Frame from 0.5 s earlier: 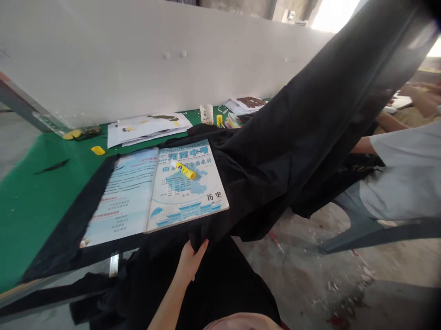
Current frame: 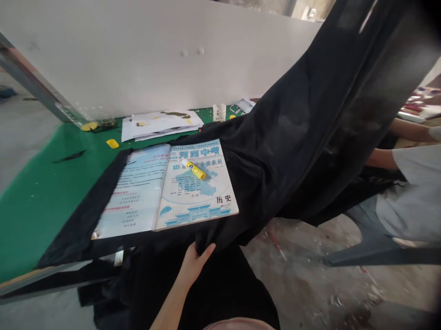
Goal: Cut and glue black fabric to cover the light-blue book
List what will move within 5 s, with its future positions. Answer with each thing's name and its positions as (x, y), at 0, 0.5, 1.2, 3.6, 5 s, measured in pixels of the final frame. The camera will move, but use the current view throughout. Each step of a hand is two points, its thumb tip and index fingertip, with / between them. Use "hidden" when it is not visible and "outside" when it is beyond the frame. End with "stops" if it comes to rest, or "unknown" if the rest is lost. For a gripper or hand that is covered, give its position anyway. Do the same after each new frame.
red and yellow handled scissors: hidden hidden (299, 101) hidden outside
large black fabric: (276, 160) (261, 172) (260, 176) (262, 187) (257, 191)
left hand: (215, 244)/(213, 244) (219, 247)/(217, 240) (219, 243)/(217, 238) (209, 258)/(215, 256) outside

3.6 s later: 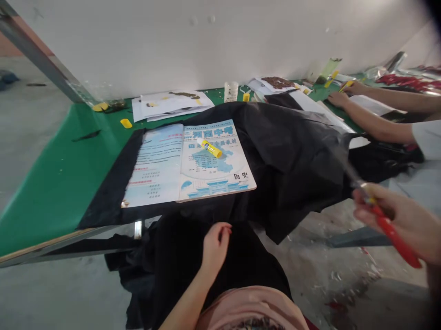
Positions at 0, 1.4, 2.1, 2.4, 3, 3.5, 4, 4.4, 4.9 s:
red and yellow handled scissors: hidden (169, 290) (174, 240) (178, 233) (165, 247) (146, 311) (146, 300) (154, 287) (174, 235)
left hand: (227, 229)/(233, 228) (161, 313)/(161, 292) (173, 254)/(172, 241) (173, 249)/(173, 232) (159, 272)/(164, 247) unknown

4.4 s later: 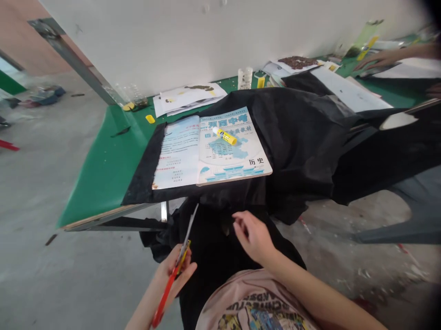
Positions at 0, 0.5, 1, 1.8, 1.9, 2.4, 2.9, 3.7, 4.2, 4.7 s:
red and yellow handled scissors: (181, 254) (195, 216) (198, 206) (207, 201) (210, 200) (205, 203) (208, 201) (209, 198) (209, 201) (210, 202)
left hand: (194, 261)/(192, 254) (197, 222)/(191, 215) (201, 214)/(196, 202) (210, 209)/(205, 197) (212, 208)/(206, 197) (207, 210)/(202, 202) (211, 207)/(202, 205) (212, 205)/(205, 200) (212, 206)/(201, 198) (216, 212)/(208, 209)
right hand: (235, 225)/(232, 218) (246, 208)/(244, 209) (251, 212)/(248, 213) (252, 211)/(249, 213) (253, 212)/(249, 213) (252, 212)/(248, 212) (253, 211)/(249, 212) (253, 212)/(249, 213) (252, 212)/(248, 213) (234, 212)/(245, 212)

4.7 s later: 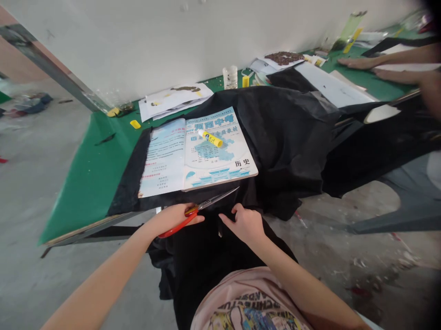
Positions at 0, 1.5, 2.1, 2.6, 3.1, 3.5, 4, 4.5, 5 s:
red and yellow handled scissors: (198, 207) (195, 215) (195, 210) (196, 211) (196, 215) (196, 221) (194, 213) (200, 209) (206, 205)
left hand: (204, 217)/(197, 214) (197, 223)/(189, 218) (198, 220)/(194, 213) (198, 220)/(194, 217) (196, 238)/(195, 218) (193, 256)/(194, 221) (186, 237)/(191, 216) unknown
right hand: (223, 215)/(235, 214) (252, 211)/(256, 218) (251, 214)/(253, 220) stops

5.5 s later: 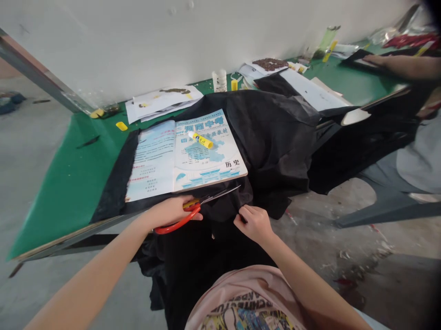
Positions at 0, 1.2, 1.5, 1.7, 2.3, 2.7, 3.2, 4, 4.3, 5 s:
red and yellow handled scissors: (201, 203) (204, 206) (206, 205) (210, 206) (213, 202) (212, 202) (213, 202) (218, 201) stops
left hand: (198, 215)/(197, 203) (205, 218)/(198, 214) (208, 234)/(201, 213) (209, 242)/(204, 207) (214, 223)/(209, 203) (213, 212)/(205, 201) (213, 211)/(202, 199) (221, 233)/(210, 201) (222, 234)/(213, 204) (221, 210)/(212, 202)

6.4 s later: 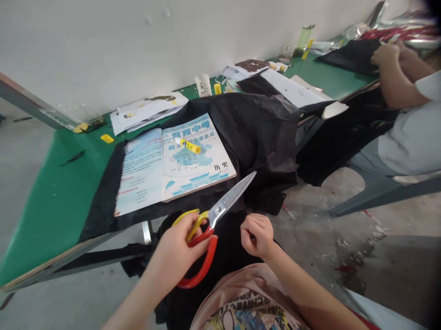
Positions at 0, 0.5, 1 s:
red and yellow handled scissors: (213, 217) (284, 182) (307, 186)
left hand: (211, 235)/(203, 222) (279, 203)/(278, 192) (296, 188)/(295, 184)
right hand: (242, 230)/(242, 236) (279, 200)/(270, 188) (281, 191)/(279, 185)

